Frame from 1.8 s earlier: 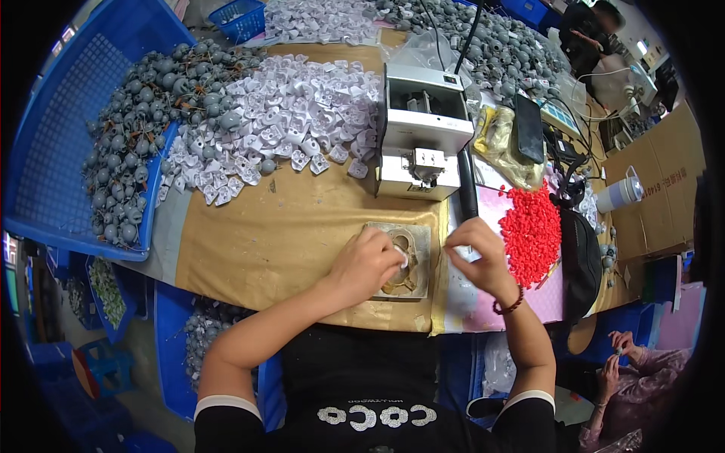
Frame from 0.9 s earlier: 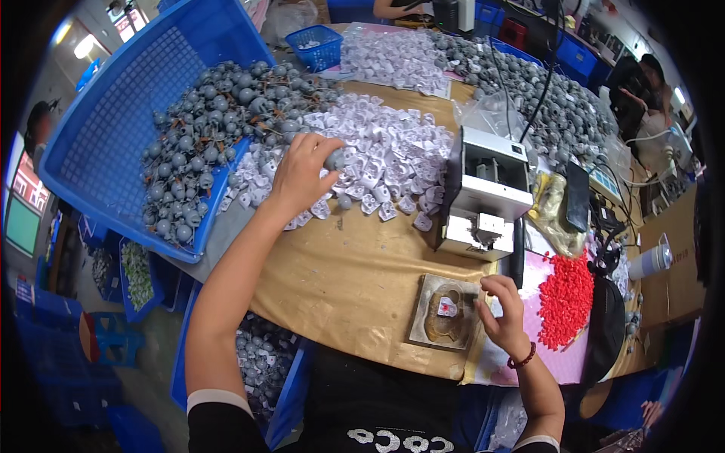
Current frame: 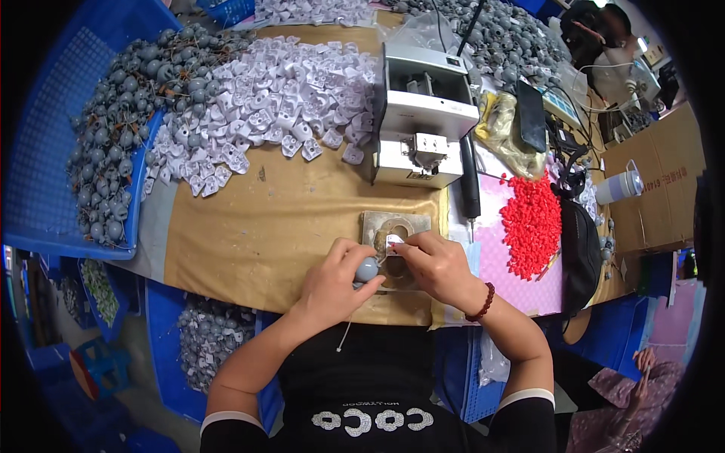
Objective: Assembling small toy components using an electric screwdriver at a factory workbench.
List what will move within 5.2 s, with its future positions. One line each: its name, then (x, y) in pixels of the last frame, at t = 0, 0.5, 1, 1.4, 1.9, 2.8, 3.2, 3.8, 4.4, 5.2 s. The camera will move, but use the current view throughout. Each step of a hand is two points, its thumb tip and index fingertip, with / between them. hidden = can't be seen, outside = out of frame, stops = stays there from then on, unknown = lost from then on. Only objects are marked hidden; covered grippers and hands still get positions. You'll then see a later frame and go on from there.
black electric screwdriver: (468, 179) (468, 179) (468, 179) (468, 179) (468, 179) (468, 179) (468, 179) (468, 179) (468, 179) (545, 93)
grey round toy piece with strings: (365, 270) (373, 266) (378, 253) (443, 258) (439, 224) (404, 231) (393, 223) (389, 242) (402, 237) (399, 235)
left hand: (376, 280)/(369, 255) (381, 277)/(375, 253) (381, 268)/(390, 245) (384, 265)/(393, 247) (387, 265)/(392, 249) (386, 264)/(392, 254) (382, 253)/(386, 249) (384, 266)/(390, 254) (393, 253)/(399, 229) (395, 254)/(398, 231)
right hand: (409, 262)/(399, 249) (408, 266)/(397, 246) (414, 271)/(404, 256) (452, 259)/(446, 240) (437, 235)/(438, 214) (399, 243)/(406, 212) (395, 235)/(391, 212) (399, 251)/(395, 234) (465, 180)/(474, 155) (464, 105)/(493, 63)

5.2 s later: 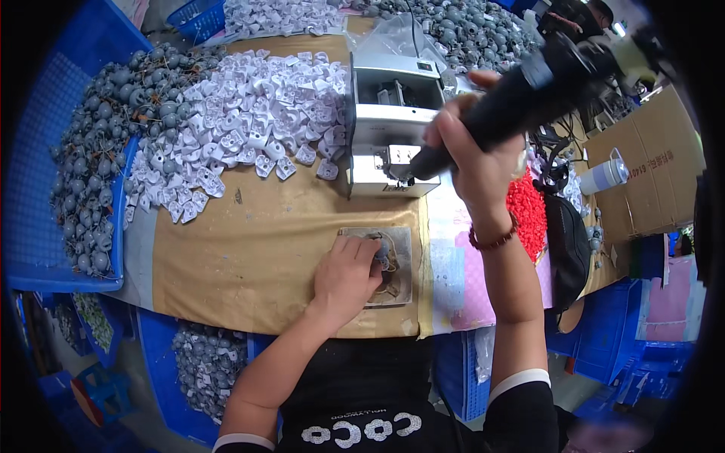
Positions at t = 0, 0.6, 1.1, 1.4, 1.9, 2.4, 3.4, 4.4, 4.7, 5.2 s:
black electric screwdriver: (521, 100) (474, 182) (474, 231) (450, 243) (431, 196) (443, 182) stops
white plastic shell: (382, 262) (382, 262) (375, 261) (371, 260) (364, 259) (369, 263) hidden hidden hidden hidden
left hand: (377, 269)/(377, 247) (376, 266)/(374, 246) (371, 270)/(375, 247) (372, 267)/(370, 249) (368, 265)/(365, 242) (370, 268)/(367, 254) (218, 378)/(219, 360) (374, 277)/(376, 259) (376, 275)/(377, 256) (289, 211)/(280, 182)
right hand: (435, 118)/(464, 70) (387, 218)/(400, 214) (382, 254)/(403, 199) (374, 265)/(390, 218) (380, 240)/(389, 208) (405, 231)/(410, 210) (477, 186)/(473, 176) (504, 195)/(504, 189) (462, 227)/(464, 219) (390, 275)/(380, 265)

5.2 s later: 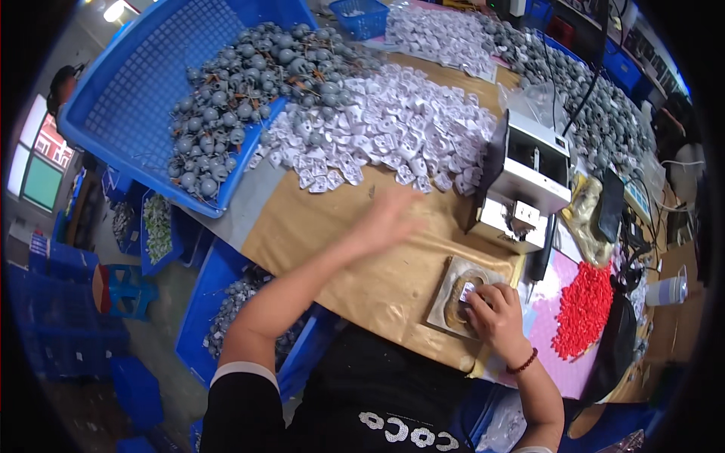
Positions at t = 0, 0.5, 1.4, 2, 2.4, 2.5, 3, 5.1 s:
grey round toy piece with strings: hidden hidden hidden (465, 328) (439, 333) (434, 321) (435, 318) (479, 286)
left hand: (417, 221)/(418, 194) (318, 84)/(328, 70) (343, 78)/(348, 76) (483, 292)/(484, 276) (449, 317)/(460, 312) (441, 332)/(450, 310) (436, 337)/(449, 320) (463, 299)/(476, 281)
right hand: (474, 310)/(472, 298) (456, 381)/(450, 369) (450, 396)/(447, 386) (484, 307)/(493, 276) (483, 312)/(481, 304) (479, 311)/(479, 303) (476, 316)/(471, 299) (490, 280)/(505, 255)

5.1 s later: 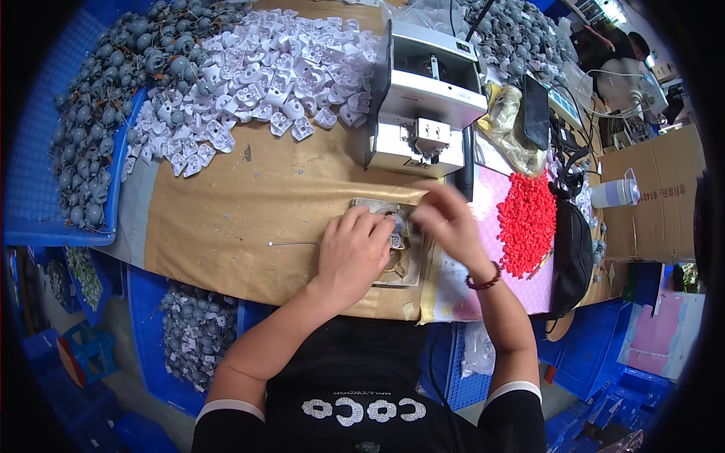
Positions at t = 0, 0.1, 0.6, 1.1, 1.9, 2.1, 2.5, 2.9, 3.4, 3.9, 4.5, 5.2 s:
black electric screwdriver: (464, 164) (464, 164) (569, 148) (481, 80) (508, 185) (491, 210) (478, 213) (515, 148) (473, 167) stops
grey round toy piece with strings: (395, 226) (393, 224) (392, 224) (393, 224) hidden hidden hidden (391, 225) (393, 237) (396, 234) (205, 305) hidden
left hand: (382, 246)/(390, 222) (383, 245)/(389, 222) (384, 246)/(388, 224) (385, 247)/(389, 224) (385, 247)/(386, 226) (384, 244)/(386, 227) (384, 244)/(384, 228) (383, 246)/(384, 221) (383, 249)/(387, 229) (384, 247)/(384, 227) (215, 309)/(217, 284) (326, 162)/(324, 146)
right hand: (407, 216)/(418, 184) (465, 158)/(484, 137) (516, 143)/(565, 115) (435, 97)/(459, 78) (398, 221)/(450, 159) (388, 234)/(436, 165) (389, 233)/(437, 168) (487, 148)/(494, 141) (401, 223)/(402, 207) (402, 214)/(400, 209) (472, 210)/(471, 202) (499, 207)/(498, 200)

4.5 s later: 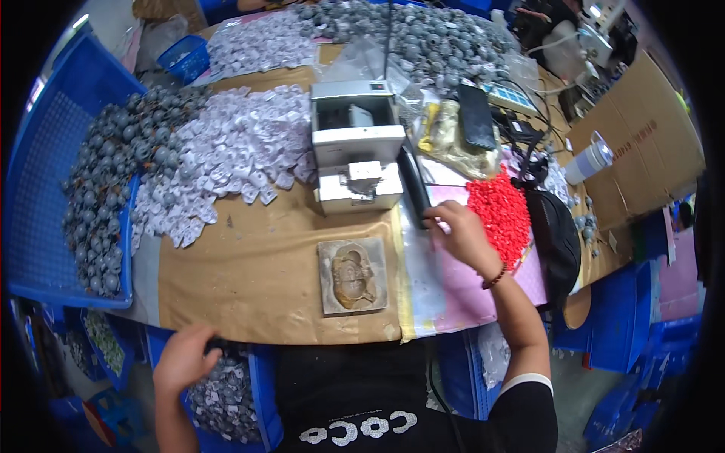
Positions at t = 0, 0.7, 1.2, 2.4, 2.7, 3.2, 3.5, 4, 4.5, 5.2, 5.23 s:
white plastic shell: hidden (289, 209) (349, 267) stops
grey round toy piece with strings: hidden hidden hidden (192, 132) (296, 224) (335, 294) (337, 290) (338, 275) (341, 275) (338, 271) (337, 270)
left hand: (222, 349)/(222, 328) (294, 217)/(289, 204) (360, 281)/(357, 254) (196, 147)/(195, 121) (307, 237)/(298, 199) (348, 302)/(331, 280) (347, 297)/(330, 275) (340, 291)/(349, 270) stops
right hand: (431, 228)/(429, 221) (461, 218)/(458, 212) (365, 277)/(362, 270) (397, 244)/(390, 234) (341, 250)/(332, 205) (368, 284)/(359, 274) (369, 286)/(356, 271) (372, 294)/(361, 275) (414, 274)/(406, 255) (396, 252)/(389, 244) (397, 254)/(389, 243)

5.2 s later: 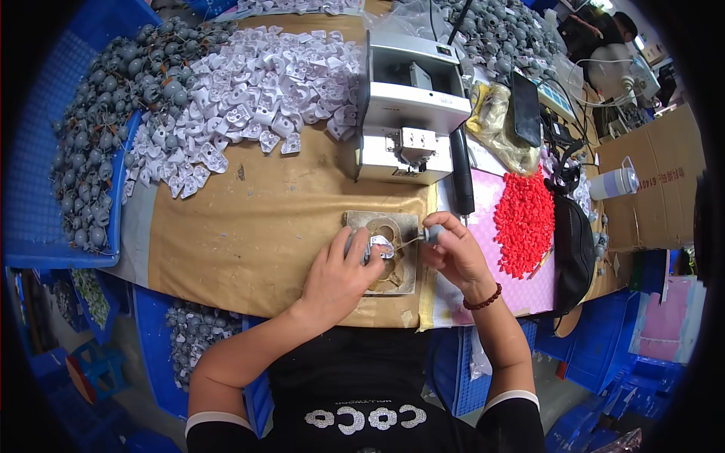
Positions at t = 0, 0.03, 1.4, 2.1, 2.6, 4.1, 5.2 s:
black electric screwdriver: (461, 172) (461, 172) (461, 172) (530, 136) (468, 65) (473, 199) (469, 170)
grey round toy piece with strings: (362, 247) (362, 247) (384, 232) (386, 235) (385, 234) hidden (388, 245)
left hand: (356, 271)/(374, 252) (357, 271)/(374, 253) (377, 260)/(383, 233) (374, 259)/(381, 236) (378, 258)/(381, 234) (377, 255)/(379, 233) (379, 259)/(379, 239)
right hand: (432, 237)/(423, 225) (433, 239)/(424, 225) (383, 241)/(392, 212) (489, 138)/(521, 116) (414, 76)/(434, 71) (395, 234)/(405, 202) (390, 223)/(393, 218)

